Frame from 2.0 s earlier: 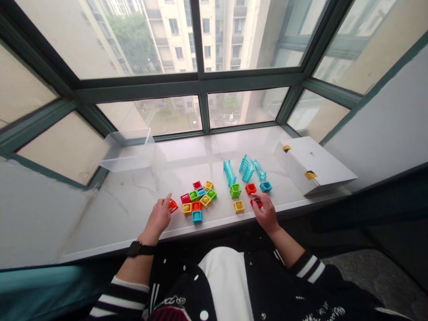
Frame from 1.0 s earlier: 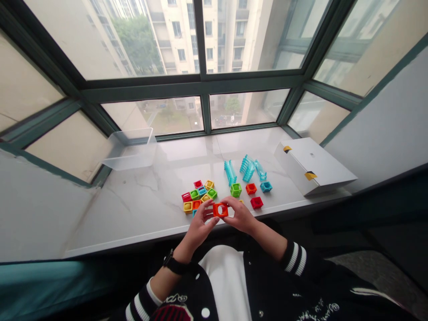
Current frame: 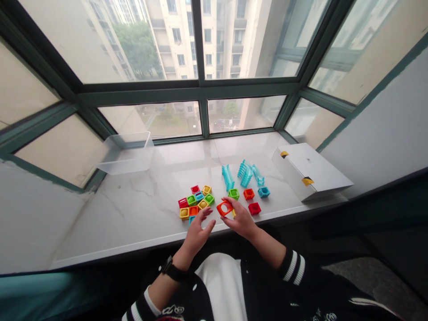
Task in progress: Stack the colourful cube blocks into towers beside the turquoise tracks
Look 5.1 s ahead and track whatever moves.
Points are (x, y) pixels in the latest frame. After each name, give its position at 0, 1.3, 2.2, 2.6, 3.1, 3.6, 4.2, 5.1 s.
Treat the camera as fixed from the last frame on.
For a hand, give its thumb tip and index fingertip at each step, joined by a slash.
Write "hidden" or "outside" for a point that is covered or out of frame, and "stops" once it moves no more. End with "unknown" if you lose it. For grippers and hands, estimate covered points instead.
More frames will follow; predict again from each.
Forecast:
orange cube block: (225, 209) (250, 190) stops
left hand: (214, 220)/(211, 208) (199, 221)/(201, 209) stops
right hand: (222, 216)/(223, 197) (249, 194)/(251, 182) (249, 195)/(252, 184) (250, 196)/(252, 184) (250, 196)/(252, 184) (250, 196)/(253, 184) (249, 196)/(252, 184) (254, 194)/(256, 183)

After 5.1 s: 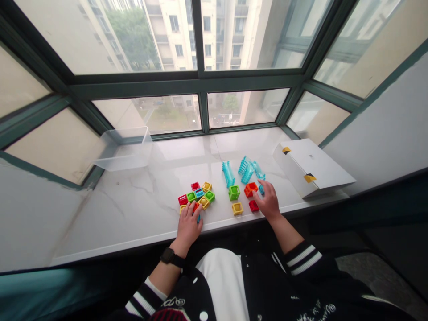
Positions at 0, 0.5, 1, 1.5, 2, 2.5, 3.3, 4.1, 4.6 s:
blue cube block: (199, 218) (199, 218) (199, 220) (212, 209) (212, 211) (213, 211) (229, 208) (273, 187) (268, 185)
left hand: (199, 219)/(202, 206) (191, 223)/(193, 208) (194, 227)/(198, 211) (200, 222)/(198, 207) (211, 219)/(209, 207) (207, 212)/(208, 208) (221, 217)/(219, 207) (220, 215)/(220, 209) (218, 215)/(217, 211)
right hand: (256, 191)/(257, 180) (217, 218)/(211, 214) (205, 227)/(203, 223) (218, 215)/(220, 213) (215, 216)/(220, 214) (215, 222)/(212, 203) (227, 217)/(229, 200) (269, 192)/(274, 183) (264, 189)/(268, 181)

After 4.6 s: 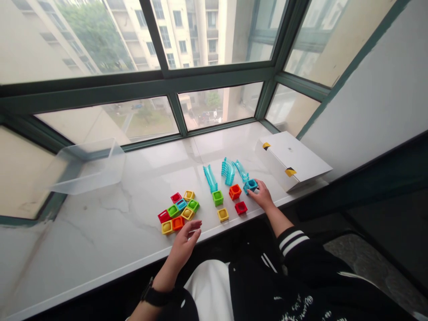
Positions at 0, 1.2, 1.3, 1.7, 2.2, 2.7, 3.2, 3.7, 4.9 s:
blue cube block: (252, 185) (249, 186) (249, 187) (248, 187) (249, 188) (249, 188) (250, 190) (250, 191) (244, 195)
left hand: (201, 229)/(201, 223) (198, 232)/(199, 226) (198, 232)/(199, 226) (197, 232)/(198, 226) (197, 232)/(198, 226) (196, 233)/(197, 227) (196, 234)/(197, 228) stops
right hand: (249, 189)/(252, 180) (247, 191)/(252, 180) (247, 191)/(252, 180) (246, 191)/(252, 180) (246, 191)/(252, 180) (246, 190)/(251, 180) (247, 191)/(253, 179) (247, 192)/(250, 184) (257, 193)/(260, 181)

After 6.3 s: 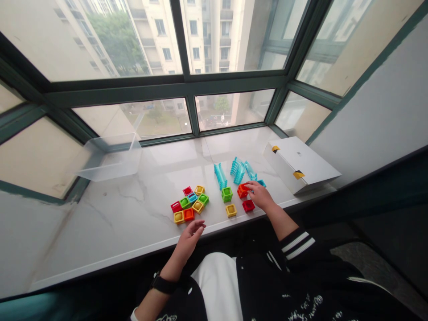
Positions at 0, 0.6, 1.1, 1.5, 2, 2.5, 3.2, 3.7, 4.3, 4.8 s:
yellow cube block: (198, 206) (198, 206) (198, 206) (198, 206) (198, 206) (198, 206) (198, 206) (200, 210) (201, 212) (202, 214)
left hand: (203, 227)/(204, 222) (204, 228)/(204, 223) (203, 228)/(201, 230) (198, 224)/(195, 236) (184, 220)/(187, 224) (183, 222)/(183, 213) (186, 221)/(189, 208) (185, 227)/(189, 212) (184, 229)/(189, 216) (184, 229)/(190, 217)
right hand: (249, 190)/(243, 187) (250, 189)/(244, 184) (240, 193)/(233, 192) (238, 198)/(231, 197) (235, 202)/(229, 202) (234, 206)/(228, 206) (202, 226)/(196, 211) (204, 227)/(199, 215) (205, 228)/(201, 217) (206, 228)/(203, 219)

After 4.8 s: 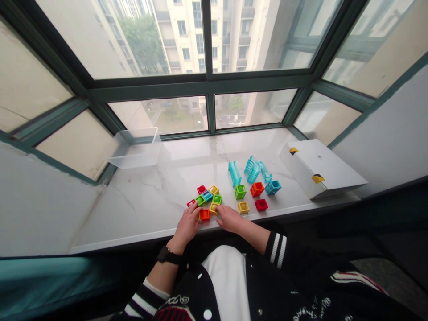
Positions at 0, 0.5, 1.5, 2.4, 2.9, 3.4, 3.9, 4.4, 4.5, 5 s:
yellow cube block: (215, 208) (216, 210) (216, 210) (211, 214) (220, 207) (217, 210) (221, 211) (243, 207) (249, 204) (250, 202)
left hand: (197, 220)/(203, 209) (199, 217)/(202, 206) (201, 215)/(202, 205) (201, 215)/(203, 204) (215, 215)/(213, 203) (208, 208)/(212, 204) (214, 210)/(217, 206) (237, 220)/(234, 204) (238, 217)/(236, 203) (242, 213)/(239, 203)
right hand: (218, 221)/(215, 212) (219, 220)/(217, 214) (216, 218)/(218, 214) (213, 217)/(217, 213) (224, 214)/(224, 203) (220, 221)/(219, 202) (224, 218)/(222, 202) (246, 211)/(242, 199) (252, 208)/(248, 196) (254, 209)/(247, 198)

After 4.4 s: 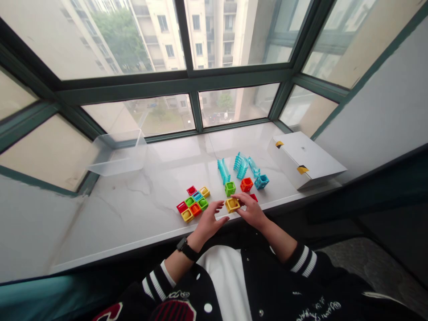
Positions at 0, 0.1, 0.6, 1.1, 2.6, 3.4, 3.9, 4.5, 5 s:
yellow cube block: (232, 204) (238, 201) (239, 199) (235, 201) stops
left hand: (227, 218)/(224, 202) (229, 214)/(226, 201) (233, 210)/(230, 200) (232, 210)/(231, 201) (232, 210)/(231, 200) (201, 206)/(201, 200) (178, 215)/(174, 210) (198, 199)/(197, 191) (200, 199)/(200, 191)
right hand: (236, 208)/(231, 197) (242, 204)/(237, 193) (244, 205)/(237, 195) (242, 205)/(234, 196) (242, 205)/(233, 196) (241, 205)/(233, 194) (242, 204)/(234, 192) (209, 215)/(203, 205) (209, 216)/(205, 207)

